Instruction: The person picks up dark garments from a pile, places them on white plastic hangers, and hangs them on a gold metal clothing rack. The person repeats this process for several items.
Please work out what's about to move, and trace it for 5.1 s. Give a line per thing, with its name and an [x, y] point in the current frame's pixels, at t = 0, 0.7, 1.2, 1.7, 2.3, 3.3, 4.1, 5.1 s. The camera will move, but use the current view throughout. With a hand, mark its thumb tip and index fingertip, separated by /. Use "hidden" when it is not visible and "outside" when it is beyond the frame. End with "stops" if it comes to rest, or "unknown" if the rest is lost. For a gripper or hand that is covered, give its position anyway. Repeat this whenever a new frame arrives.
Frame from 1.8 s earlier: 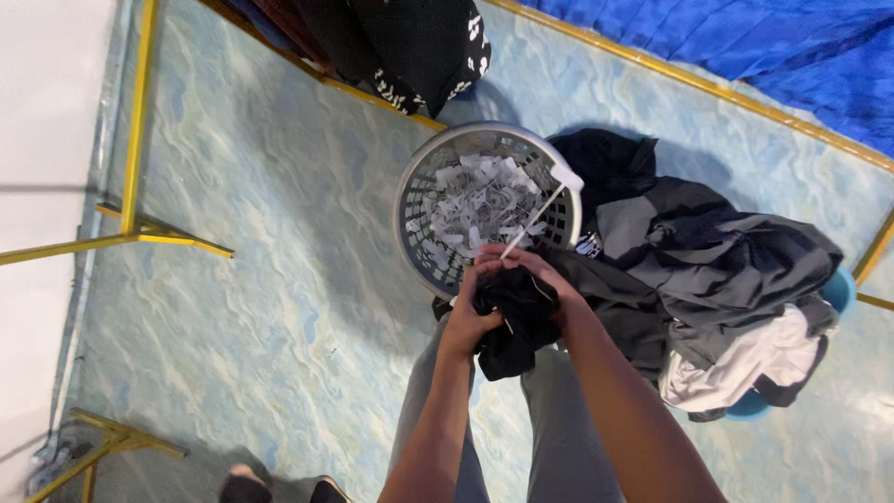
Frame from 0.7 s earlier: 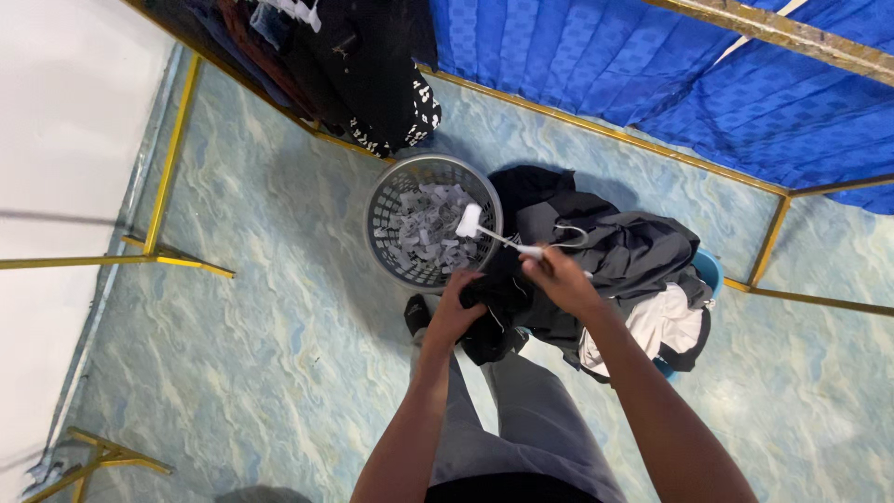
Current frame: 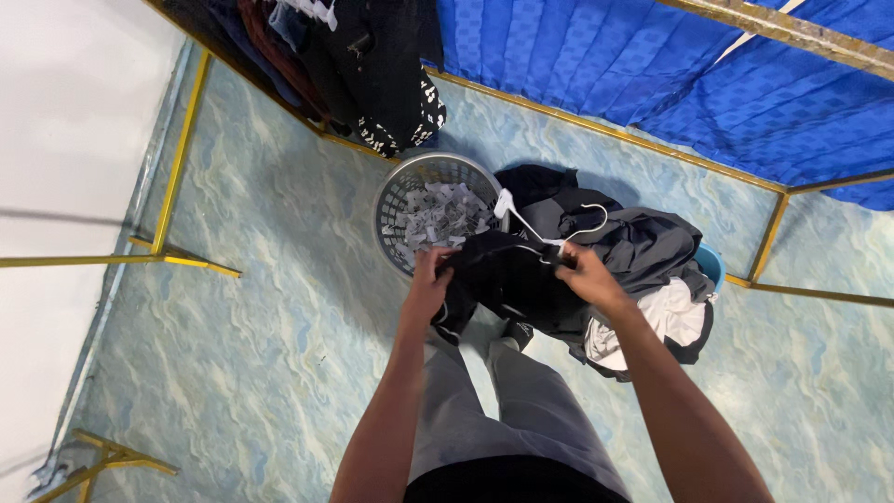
black garment with white piping: [500, 277] [498, 265] [494, 246] [510, 260] [520, 263] [516, 272] [522, 270] [519, 278]
white plastic clip hanger: [548, 242] [557, 231] [542, 234] [537, 248] [584, 258] [539, 268] [565, 251] [557, 253]
left hand: [453, 269]/[451, 249] [468, 235]/[457, 225] [470, 218]/[463, 200] [492, 217]/[508, 227] [482, 266]/[475, 280] [508, 249]/[501, 244] [497, 244]/[493, 234] [504, 267]/[485, 222]
right hand: [555, 274]/[551, 263] [552, 254]/[554, 242] [511, 261]/[538, 236] [510, 270]/[526, 251] [554, 271]/[563, 256] [531, 287]/[538, 269] [556, 266]/[559, 267] [543, 266]/[545, 265]

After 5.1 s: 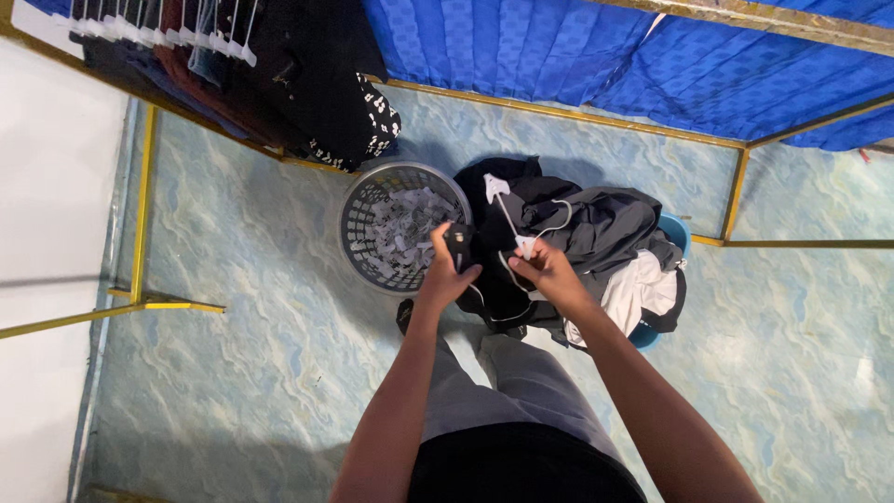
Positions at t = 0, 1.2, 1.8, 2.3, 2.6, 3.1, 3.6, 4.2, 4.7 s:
white plastic clip hanger: [524, 245] [530, 238] [538, 231] [532, 243] [533, 241] [509, 246] [508, 244] [510, 241] [525, 223]
left hand: [476, 268]/[449, 226] [478, 294]/[469, 278] [456, 278]/[447, 269] [475, 260]/[467, 268] [476, 266]/[476, 266] [477, 265]/[476, 265] [470, 260]/[471, 264] [475, 258]/[471, 257] [474, 285]/[462, 258]
right hand: [512, 261]/[514, 259] [522, 258]/[519, 251] [522, 256]/[532, 244] [516, 280]/[525, 258] [516, 280]/[525, 258] [487, 284]/[510, 257] [487, 283]/[505, 260] [490, 275]/[505, 257] [500, 248]/[508, 238]

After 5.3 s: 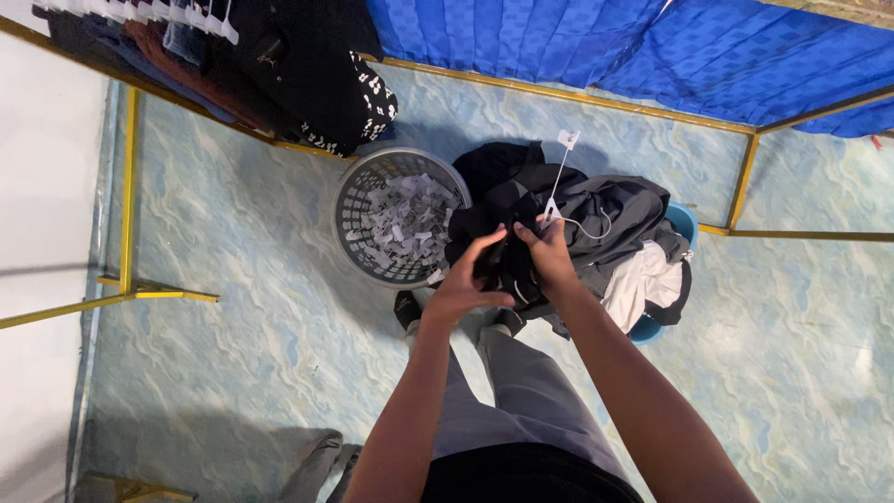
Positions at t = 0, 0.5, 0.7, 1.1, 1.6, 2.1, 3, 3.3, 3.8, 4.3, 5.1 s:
black garment with white piping: [500, 258] [501, 262] [497, 268] [497, 280] [494, 283] [500, 283] [501, 268] [504, 260] [506, 255] [498, 265] [494, 261]
white plastic clip hanger: [550, 208] [535, 214] [529, 232] [518, 245] [518, 234] [518, 221] [543, 216] [541, 217] [546, 209] [517, 221] [517, 219]
left hand: [512, 302]/[501, 236] [494, 269]/[491, 247] [489, 251]/[482, 235] [485, 247]/[479, 227] [503, 263]/[496, 237] [495, 249]/[497, 234] [440, 269]/[448, 248] [463, 260]/[461, 238] [463, 239]/[451, 223] [478, 253]/[456, 224] [480, 241]/[479, 222]
right hand: [518, 227]/[536, 223] [516, 235]/[528, 231] [506, 273]/[521, 249] [522, 267]/[513, 252] [520, 259]/[509, 247] [511, 259]/[513, 225] [541, 239]/[550, 229] [539, 238]/[546, 230] [542, 229]/[551, 221] [513, 238]/[516, 226] [503, 248]/[512, 224]

